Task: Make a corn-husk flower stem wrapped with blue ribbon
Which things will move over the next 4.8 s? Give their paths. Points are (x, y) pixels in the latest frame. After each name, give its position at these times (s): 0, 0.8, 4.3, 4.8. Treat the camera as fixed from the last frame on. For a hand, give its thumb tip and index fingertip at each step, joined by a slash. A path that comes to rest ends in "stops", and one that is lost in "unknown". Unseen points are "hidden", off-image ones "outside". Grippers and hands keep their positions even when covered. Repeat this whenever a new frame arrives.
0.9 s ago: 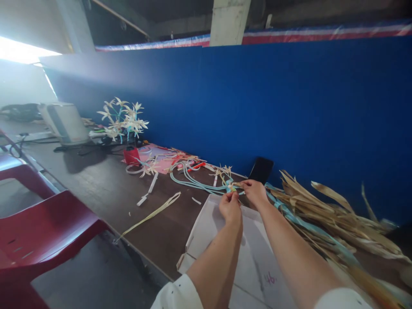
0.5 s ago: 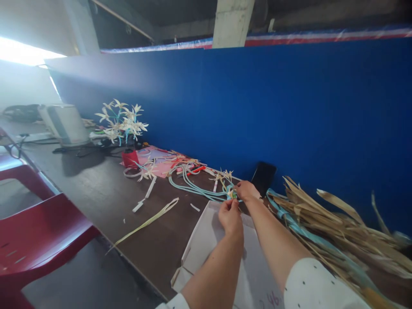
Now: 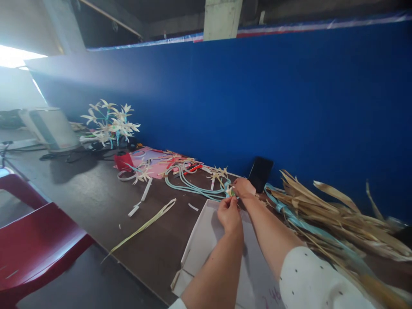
corn-husk flower stem with blue ribbon: (231, 179) (243, 173) (253, 183) (254, 184)
small single corn-husk flower: (230, 192) (228, 190) (246, 191) (247, 192)
left hand: (235, 196)/(234, 199) (235, 196)/(233, 197) (258, 202)/(255, 203) unknown

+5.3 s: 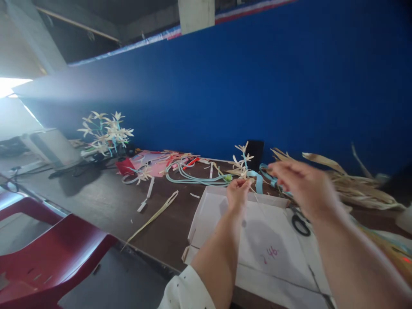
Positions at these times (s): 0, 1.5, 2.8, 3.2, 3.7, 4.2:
corn-husk flower stem with blue ribbon: (246, 165) (266, 163) (286, 167) (286, 166) (281, 159) (283, 160)
small single corn-husk flower: (241, 173) (259, 177) (272, 183) (277, 187) (241, 169) (227, 172)
left hand: (251, 179)/(249, 182) (262, 184)/(260, 185) (280, 195)/(272, 193) (283, 201)/(274, 197) (249, 176)/(248, 178) (238, 173)/(239, 174)
right hand: (275, 170)/(271, 169) (270, 178)/(263, 176) (281, 176)/(280, 172) (279, 178)/(280, 173) (275, 177)/(275, 172) (276, 178)/(276, 173)

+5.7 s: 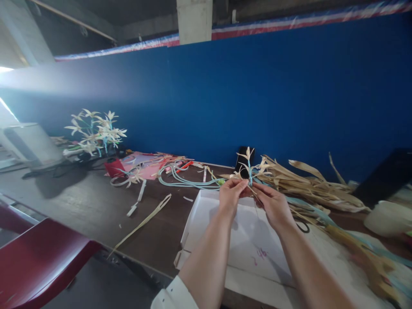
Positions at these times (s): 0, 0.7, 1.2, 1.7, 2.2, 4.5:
black scissors: (301, 226) (301, 226) (301, 226) (301, 226) (301, 226) (257, 216)
right hand: (252, 187)/(249, 182) (250, 189)/(245, 185) (250, 190)/(246, 184) (250, 189)/(247, 185) (251, 190)/(247, 185) (252, 214)/(248, 215)

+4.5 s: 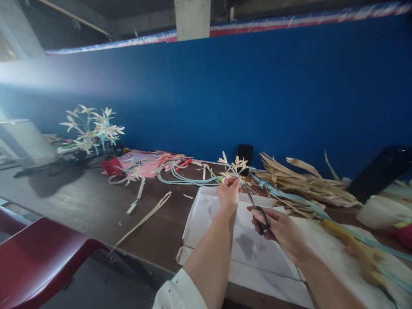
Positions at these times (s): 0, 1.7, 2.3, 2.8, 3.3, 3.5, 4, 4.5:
corn-husk flower stem with blue ribbon: hidden (236, 171) (238, 171) (244, 172) stops
small single corn-husk flower: hidden (230, 175) (231, 174) (236, 174) (237, 174) (238, 173) stops
black scissors: (257, 212) (296, 224) stops
right hand: (252, 210)/(248, 210) (282, 200)/(282, 201) (242, 189)/(241, 181) (249, 187)/(247, 183) (250, 188)/(250, 185) (250, 187)/(250, 185) (250, 188)/(250, 185) (252, 184)/(249, 185)

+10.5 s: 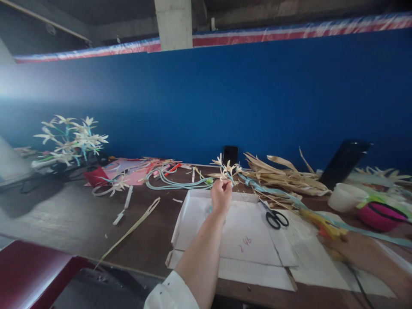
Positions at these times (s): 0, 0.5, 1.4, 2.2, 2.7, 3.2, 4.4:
yellow hot glue gun: hidden hidden (275, 198) (266, 193) stops

